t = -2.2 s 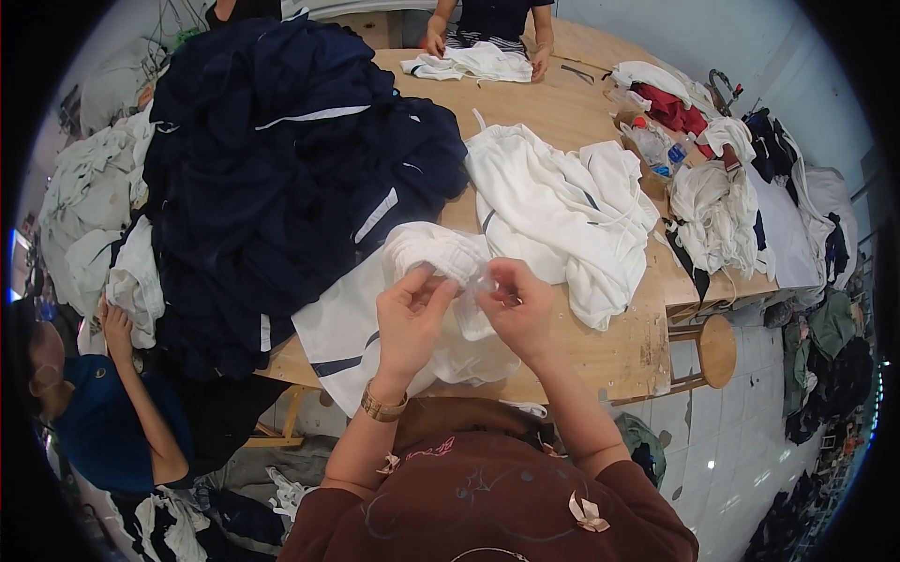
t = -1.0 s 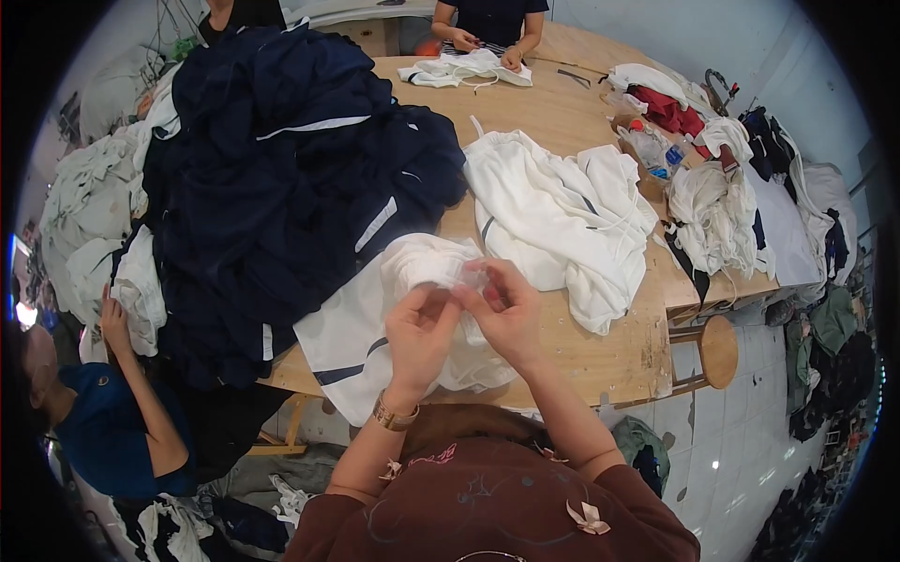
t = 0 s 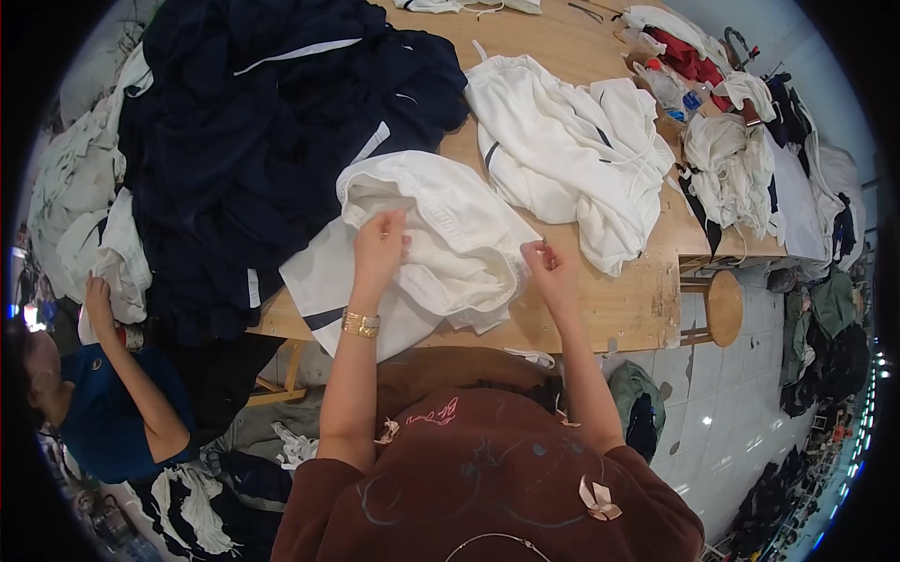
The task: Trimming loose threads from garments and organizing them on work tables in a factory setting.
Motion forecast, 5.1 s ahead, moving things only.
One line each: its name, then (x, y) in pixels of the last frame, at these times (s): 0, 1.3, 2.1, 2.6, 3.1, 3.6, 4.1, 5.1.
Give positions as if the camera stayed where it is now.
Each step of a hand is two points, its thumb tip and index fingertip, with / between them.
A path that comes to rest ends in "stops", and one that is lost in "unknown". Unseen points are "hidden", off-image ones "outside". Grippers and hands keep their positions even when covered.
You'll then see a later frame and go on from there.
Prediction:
white shorts with navy stripes: (419, 260) (420, 261) (423, 265) (446, 271) (436, 268) (434, 270) (438, 261) (444, 248)
red-handled thread snips: (547, 254) (568, 246) (552, 219) (576, 226) (592, 226) hidden hidden (617, 227)
left hand: (404, 211)/(406, 221) (491, 310)/(487, 292) (514, 251)/(515, 212) (430, 230)/(426, 236) (400, 279)/(417, 291) (373, 253)/(407, 232) (404, 215)/(369, 190) (393, 190)/(402, 183)
right hand: (521, 248)/(528, 251) (552, 241)/(542, 234) (532, 234)/(516, 216) (550, 232)/(536, 219) (576, 230)/(564, 217) (572, 237)/(550, 219) (572, 239)/(551, 227) (604, 229)/(584, 216)

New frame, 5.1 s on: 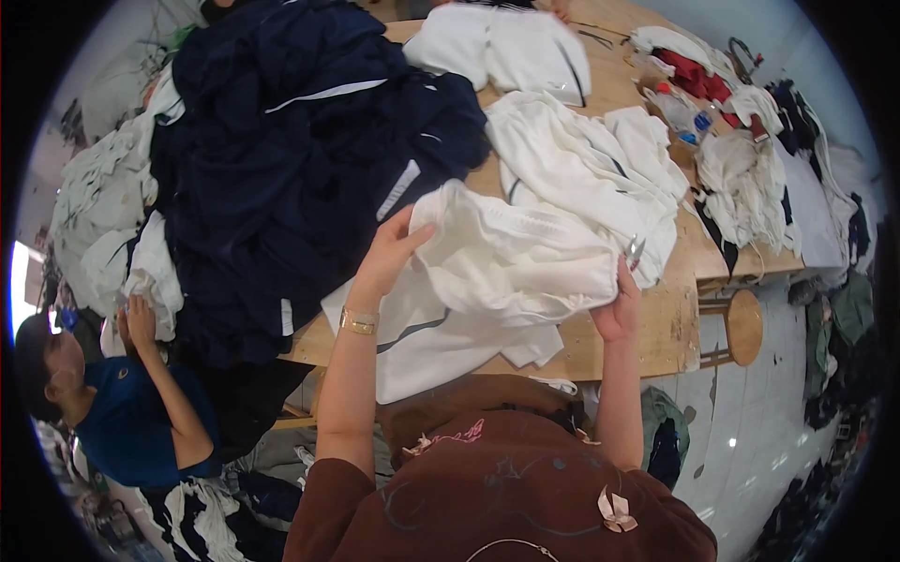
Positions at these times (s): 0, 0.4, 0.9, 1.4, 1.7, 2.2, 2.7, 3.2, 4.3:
white shorts with navy stripes: (471, 281) (481, 299) (471, 298) (467, 300) (468, 302) (458, 297) (468, 293) (468, 295) (464, 302)
red-handled thread snips: (633, 256) (627, 266) (626, 274) (615, 274) (622, 269) (498, 272) (553, 265) (526, 290) (523, 266)
left hand: (422, 226)/(430, 220) (402, 248)/(423, 238) (388, 235)/(422, 222) (423, 265)/(423, 271) (425, 271)/(440, 272) (451, 275)/(469, 250) (471, 285)/(469, 248) (463, 284)/(469, 248) (435, 252)/(455, 246)
right hand: (621, 258)/(601, 247) (617, 265)/(601, 256) (617, 271)/(596, 260) (606, 272)/(597, 270) (607, 262)/(596, 262) (476, 274)/(477, 271) (517, 287)/(511, 292) (502, 302)/(525, 298) (504, 276)/(528, 273)

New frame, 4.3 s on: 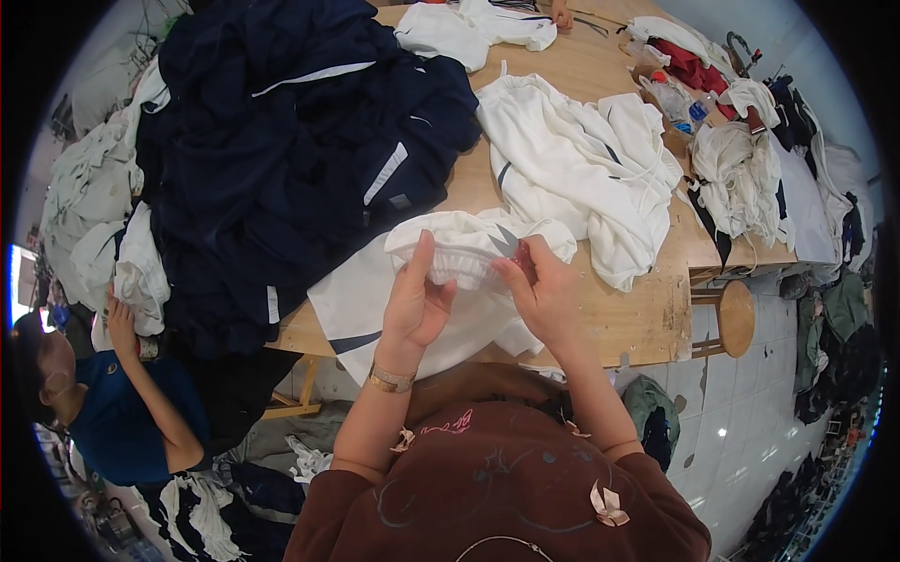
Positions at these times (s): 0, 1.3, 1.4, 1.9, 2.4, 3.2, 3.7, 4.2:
white shorts with navy stripes: (453, 288) (458, 290) (458, 291) (471, 299) (465, 300) (507, 196) (519, 251) (498, 252)
red-handled thread snips: (513, 251) (528, 262) (539, 255) (611, 211) (559, 213) (699, 73) (663, 101) (620, 153)
left hand: (423, 236)/(443, 231) (467, 260)/(470, 247) (472, 263)/(460, 240) (483, 246)/(485, 227) (471, 256)/(459, 241) (385, 152)/(368, 105) (495, 219)/(490, 209) (442, 178)/(471, 199)
right hand: (494, 262)/(519, 259) (518, 263)/(515, 236) (521, 253)/(518, 239) (575, 219)/(563, 229) (541, 208)/(537, 211) (673, 74)/(657, 88) (639, 99)/(623, 103) (602, 147)/(591, 151)

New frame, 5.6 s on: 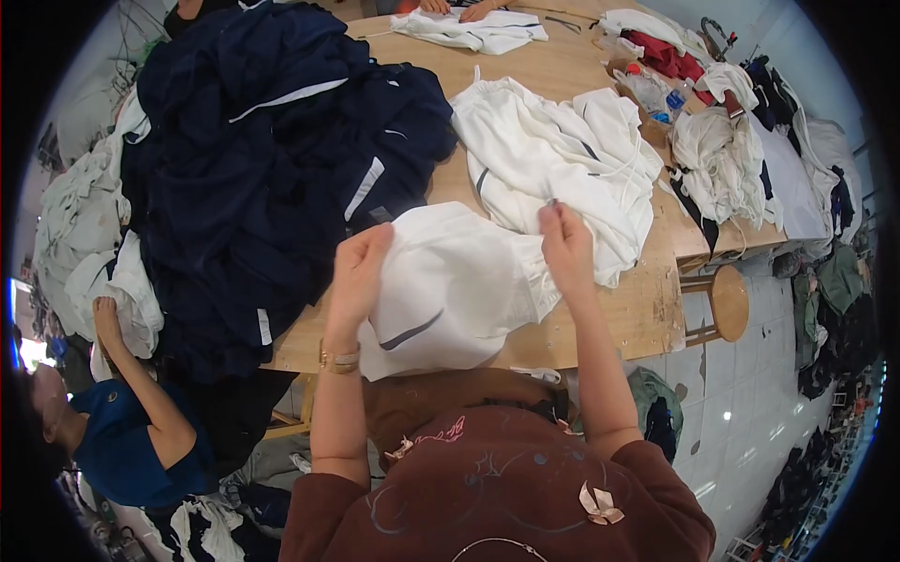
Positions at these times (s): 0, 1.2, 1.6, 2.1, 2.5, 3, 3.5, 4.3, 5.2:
white shorts with navy stripes: (453, 288) (457, 299) (461, 291) (483, 286) (475, 287) (484, 278) (480, 284) (488, 262) (493, 266)
red-handled thread snips: (555, 209) (518, 220) (567, 207) (647, 228) (540, 220) (442, 248) (486, 211) (449, 283) (469, 284)
left hand: (388, 234)/(398, 249) (444, 297)/(443, 292) (392, 280)/(378, 279) (385, 295)/(373, 294) (368, 304)/(350, 289) (381, 273)/(391, 251) (425, 282)/(432, 282) (404, 276)/(423, 261) (412, 280)/(422, 273)
right hand: (535, 214)/(542, 231) (490, 247)/(512, 243) (544, 225)/(562, 225) (620, 219)/(630, 227) (510, 231)/(531, 238) (414, 278)/(435, 259) (465, 221)/(478, 236) (444, 298)/(467, 295) (465, 299)/(484, 298)

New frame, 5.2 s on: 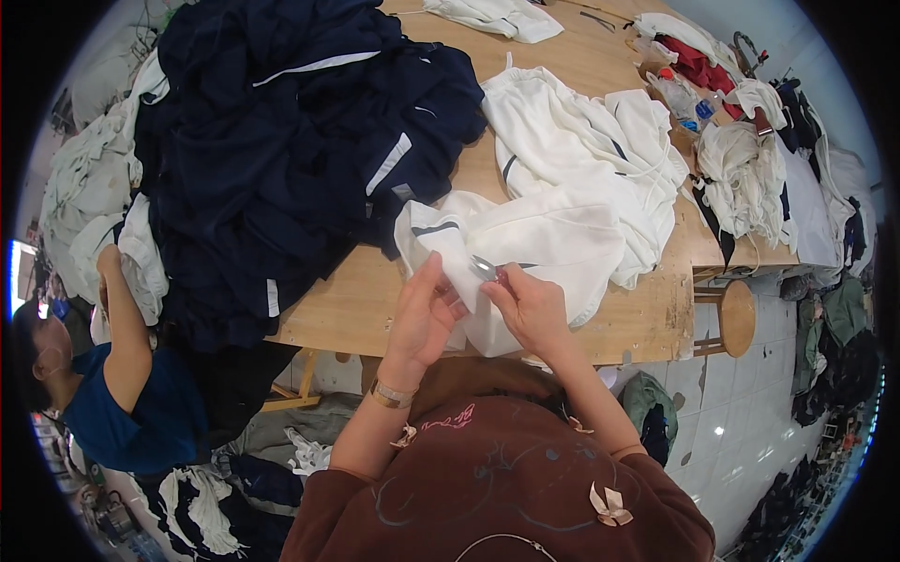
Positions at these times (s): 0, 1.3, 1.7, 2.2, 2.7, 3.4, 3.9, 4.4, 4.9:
white shorts with navy stripes: (517, 256) (516, 253) (515, 255) (514, 254) (513, 249) (505, 263) (511, 275) (509, 265) (523, 257)
red-handled thread snips: (491, 271) (503, 273) (499, 277) (493, 280) (492, 276) (573, 258) (611, 247) (560, 253) (500, 272)
left hand: (432, 262)/(443, 256) (443, 259)/(454, 243) (440, 255)/(451, 240) (446, 263)/(455, 246) (447, 261)/(456, 248) (511, 321)/(501, 270) (436, 242)/(451, 227) (454, 231)/(446, 241) (465, 230)/(461, 238)
right hand: (485, 287)/(505, 287) (487, 294)/(504, 271) (489, 298)/(506, 280) (486, 297)/(500, 281) (489, 292)/(501, 280) (540, 256)/(555, 268) (589, 248)/(601, 261) (529, 258)/(549, 265) (492, 286)/(518, 284)

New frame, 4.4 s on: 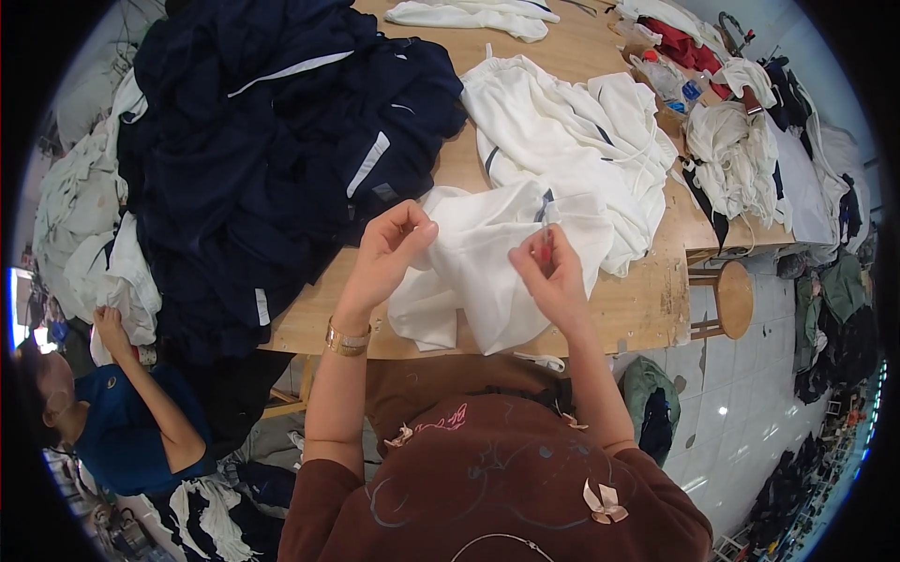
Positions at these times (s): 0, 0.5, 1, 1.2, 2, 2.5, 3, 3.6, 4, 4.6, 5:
white shorts with navy stripes: (492, 260) (505, 251) (505, 251) (504, 251) (502, 243) (499, 247) (512, 240) (505, 244) (506, 244) (494, 256) (549, 233)
red-handled thread snips: (544, 244) (483, 268) (483, 270) (501, 269) (474, 308) (521, 268) (504, 276) (498, 261) (490, 266) (484, 263) (726, 237)
left hand: (433, 229)/(426, 241) (444, 228)/(441, 236) (462, 235)/(451, 246) (462, 236)/(452, 249) (454, 252)/(470, 251) (418, 245)/(453, 239) (446, 264)/(463, 255) (432, 253)/(462, 250) (436, 260)/(464, 255) (378, 267)/(417, 268) (388, 316)/(385, 333)
right hand: (512, 252)/(534, 258) (475, 283)/(503, 280) (477, 283)/(504, 280) (483, 281)/(508, 274) (482, 302)/(480, 288) (486, 275)/(502, 266) (469, 292)/(495, 269) (487, 275)/(506, 267) (481, 280)/(503, 273) (478, 286)/(493, 268) (702, 219)/(711, 228)

